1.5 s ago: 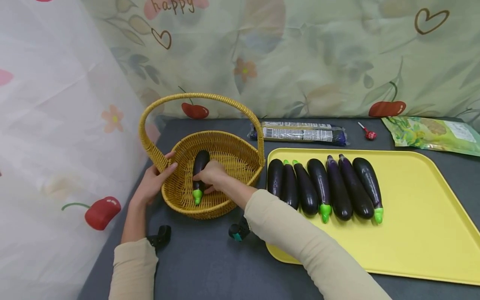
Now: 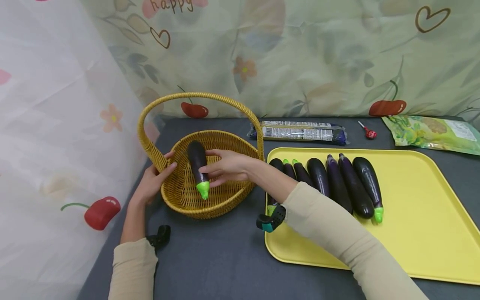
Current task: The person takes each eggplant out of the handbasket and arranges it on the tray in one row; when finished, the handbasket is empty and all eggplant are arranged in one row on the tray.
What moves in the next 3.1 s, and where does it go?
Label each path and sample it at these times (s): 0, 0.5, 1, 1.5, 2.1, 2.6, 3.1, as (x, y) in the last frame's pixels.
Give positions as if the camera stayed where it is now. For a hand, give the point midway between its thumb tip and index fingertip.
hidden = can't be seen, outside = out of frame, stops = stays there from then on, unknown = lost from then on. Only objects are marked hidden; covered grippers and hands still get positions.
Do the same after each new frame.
dark purple eggplant with green stem: (199, 167) (219, 176) (263, 197) (324, 182) (387, 175) (385, 180) (384, 183)
right hand: (205, 160) (226, 168) (268, 185) (327, 174) (388, 169) (387, 173) (384, 175)

